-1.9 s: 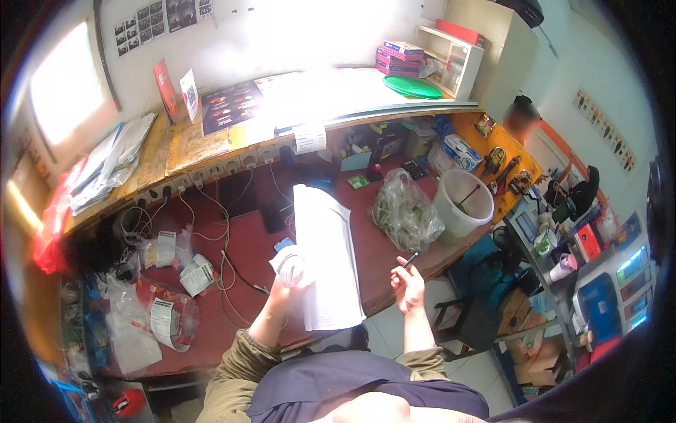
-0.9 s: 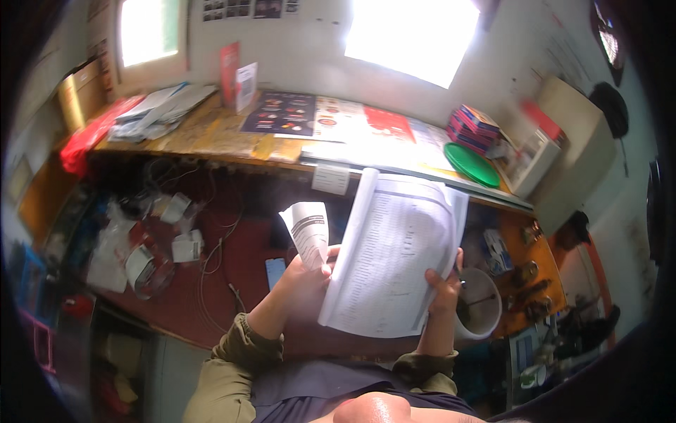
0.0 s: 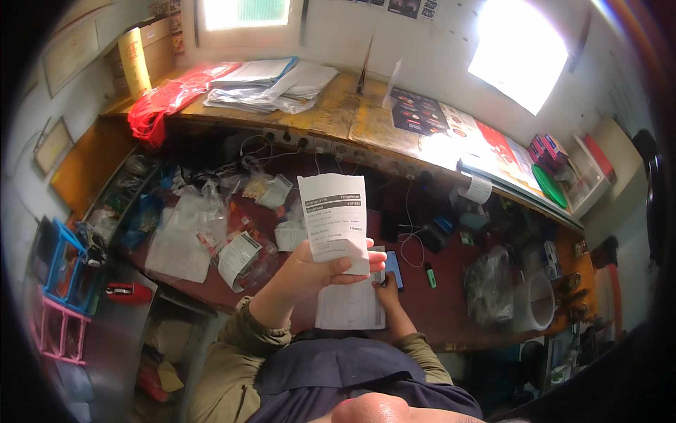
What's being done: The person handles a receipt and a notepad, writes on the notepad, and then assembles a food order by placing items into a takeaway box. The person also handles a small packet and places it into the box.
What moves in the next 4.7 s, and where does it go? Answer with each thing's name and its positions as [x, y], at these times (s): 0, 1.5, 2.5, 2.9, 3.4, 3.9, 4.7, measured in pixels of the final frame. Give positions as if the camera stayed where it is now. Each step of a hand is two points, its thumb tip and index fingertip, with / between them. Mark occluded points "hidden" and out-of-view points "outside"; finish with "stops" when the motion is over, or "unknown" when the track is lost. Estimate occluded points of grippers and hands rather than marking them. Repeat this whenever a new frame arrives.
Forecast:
loose printed order receipt: [336, 222] [484, 340] outside [442, 415] [396, 324] [327, 307] [332, 295]
black pen: [383, 281] [410, 405] hidden hidden [389, 371] [341, 318] [337, 314]
left hand: [355, 259]/[366, 239] [468, 355]/[472, 343] outside [415, 421]/[428, 418] [379, 345]/[384, 329] [312, 313]/[311, 307] [317, 310]/[324, 295]
right hand: [373, 281]/[382, 270] [408, 404]/[413, 400] outside outside [385, 358]/[389, 355] [328, 314]/[338, 307] [332, 312]/[340, 305]

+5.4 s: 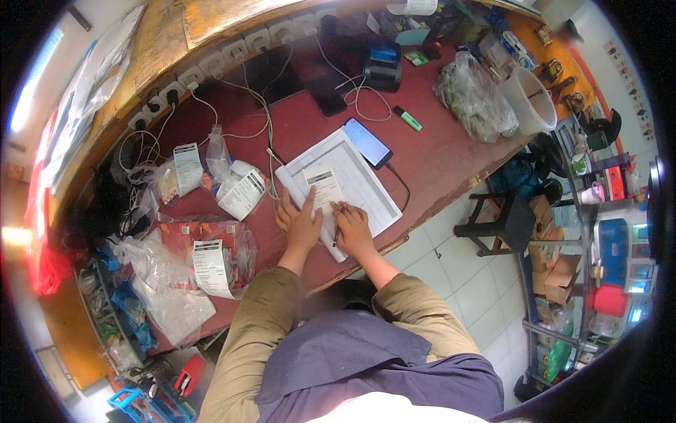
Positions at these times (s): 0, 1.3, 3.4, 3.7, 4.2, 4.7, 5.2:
black pen: [339, 225] [377, 230] [625, 297] [627, 303] [638, 303] hidden hidden
right hand: [341, 226]/[335, 214] [363, 226]/[366, 223] [607, 306]/[627, 258] [611, 310]/[631, 262] [623, 312]/[641, 256] [620, 332]/[642, 257] unknown

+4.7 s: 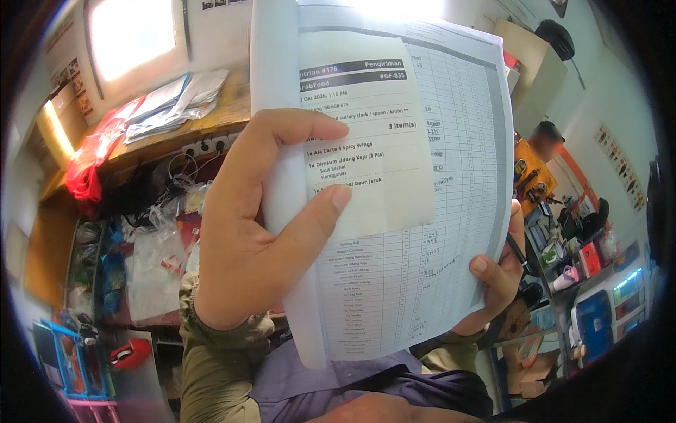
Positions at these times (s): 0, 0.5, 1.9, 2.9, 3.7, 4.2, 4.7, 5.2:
white notepad of printed forms: [396, 192] [379, 187] [340, 186] [278, 199] [297, 185] [288, 155] [284, 139] [276, 137]
loose printed order receipt: [365, 135] [341, 129] [297, 146] [234, 190] [254, 176] [234, 160] [231, 148] [228, 140]
black pen: [517, 252] [509, 238] [493, 254] [474, 237] [399, 217] [400, 239] [381, 227] [360, 209]
left hand: [337, 203]/[331, 134] [315, 208]/[301, 133] [265, 223]/[240, 146] [258, 259]/[265, 205] [272, 239]/[279, 192] [253, 223]/[270, 168] [252, 210]/[270, 158] [243, 201]/[262, 155]
right hand: [481, 259]/[492, 210] [474, 244]/[483, 195] [448, 263]/[475, 203] [493, 242]/[447, 216] [368, 218]/[387, 215] [358, 228]/[386, 240] [346, 212]/[363, 219] [327, 201]/[341, 203]

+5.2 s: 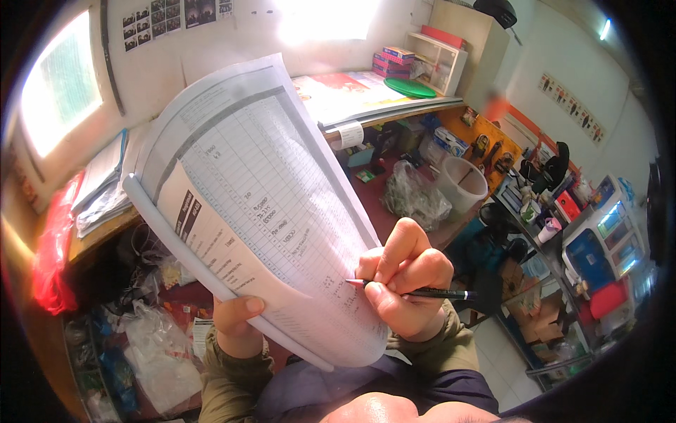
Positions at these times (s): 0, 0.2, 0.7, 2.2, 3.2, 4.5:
white notepad of printed forms: [268, 214] [259, 214] [293, 216] [317, 291] stops
loose printed order receipt: [207, 233] [201, 230] [252, 225] [299, 295] stops
black pen: [412, 290] [408, 301] [415, 231] [322, 309] [278, 331] hidden
red takeaway box in a clear bag with receipt: [196, 332] [196, 332] [196, 332] [196, 332] [208, 334] [418, 143]
left hand: [261, 306]/[257, 241] [258, 307]/[256, 243] [285, 285]/[282, 246] [251, 327]/[246, 324] [190, 333]/[174, 323] [419, 138]/[396, 109]
right hand: [366, 285]/[395, 294] [362, 292]/[390, 303] [388, 225]/[405, 222] [324, 313]/[310, 305] [276, 338]/[267, 329] [403, 142]/[382, 140]

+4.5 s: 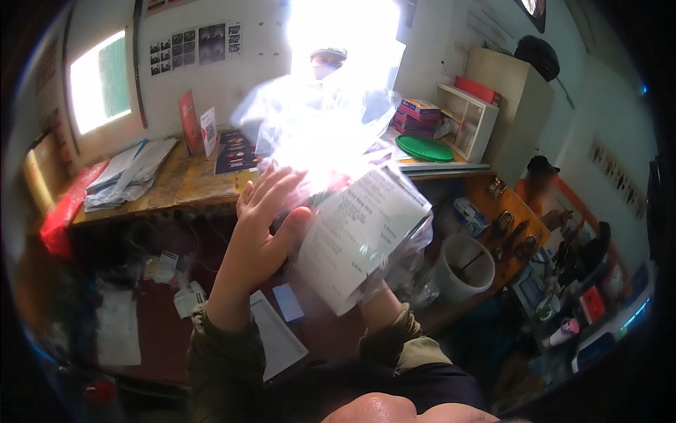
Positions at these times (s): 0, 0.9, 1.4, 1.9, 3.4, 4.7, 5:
white notepad of printed forms: [272, 338] [272, 338] [272, 338] [272, 338] [226, 284] [348, 275] [351, 273]
loose printed order receipt: [241, 331] [241, 331] [241, 331] [241, 331] [283, 289] [461, 281] [456, 281]
red takeaway box in a clear bag with receipt: [354, 217] [365, 96] [360, 89] [350, 75] hidden hidden hidden
left hand: [306, 214]/[294, 174] [249, 373]/[226, 371] unknown
right hand: [365, 211]/[340, 205] [386, 93]/[368, 82] [389, 98]/[361, 85] [369, 96]/[356, 100] [285, 313]/[298, 304] [441, 318]/[467, 325] [444, 317]/[466, 321]

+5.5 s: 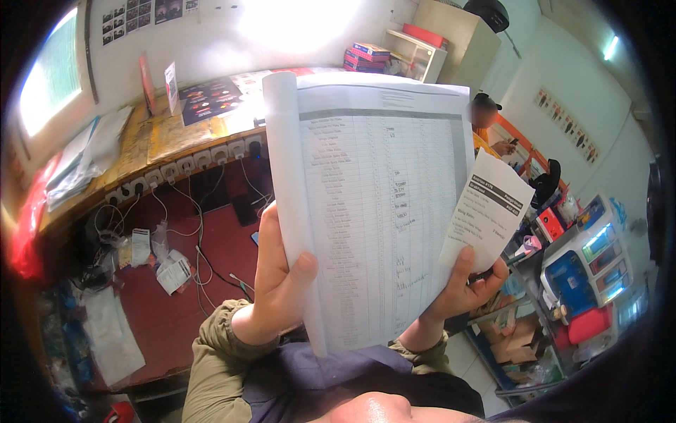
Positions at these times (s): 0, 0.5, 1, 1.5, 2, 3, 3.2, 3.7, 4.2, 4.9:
white notepad of printed forms: [370, 211] [375, 218] [412, 313] [400, 360] [395, 404] [370, 381] [358, 360] [320, 349] [275, 340] [344, 276]
loose printed order receipt: [487, 211] [465, 253] [435, 355] outside outside outside [383, 385] [299, 371] [266, 343] [305, 286]
black pen: hidden [472, 305] [416, 396] outside outside outside [390, 419] [340, 376] [346, 328] [350, 281]
left hand: [314, 255]/[297, 193] [326, 241]/[312, 192] [372, 293]/[406, 278] [350, 323]/[407, 311] [357, 361]/[413, 356] [347, 344]/[360, 359] [323, 338]/[341, 343] [304, 355]/[301, 340] [270, 360]/[252, 342] [310, 292]/[295, 284]
right hand: [469, 250]/[483, 253] [437, 284]/[456, 293] [409, 369]/[415, 381] outside outside outside [365, 400]/[377, 405] [314, 383]/[321, 367] [279, 365]/[281, 345] [352, 293]/[343, 281]

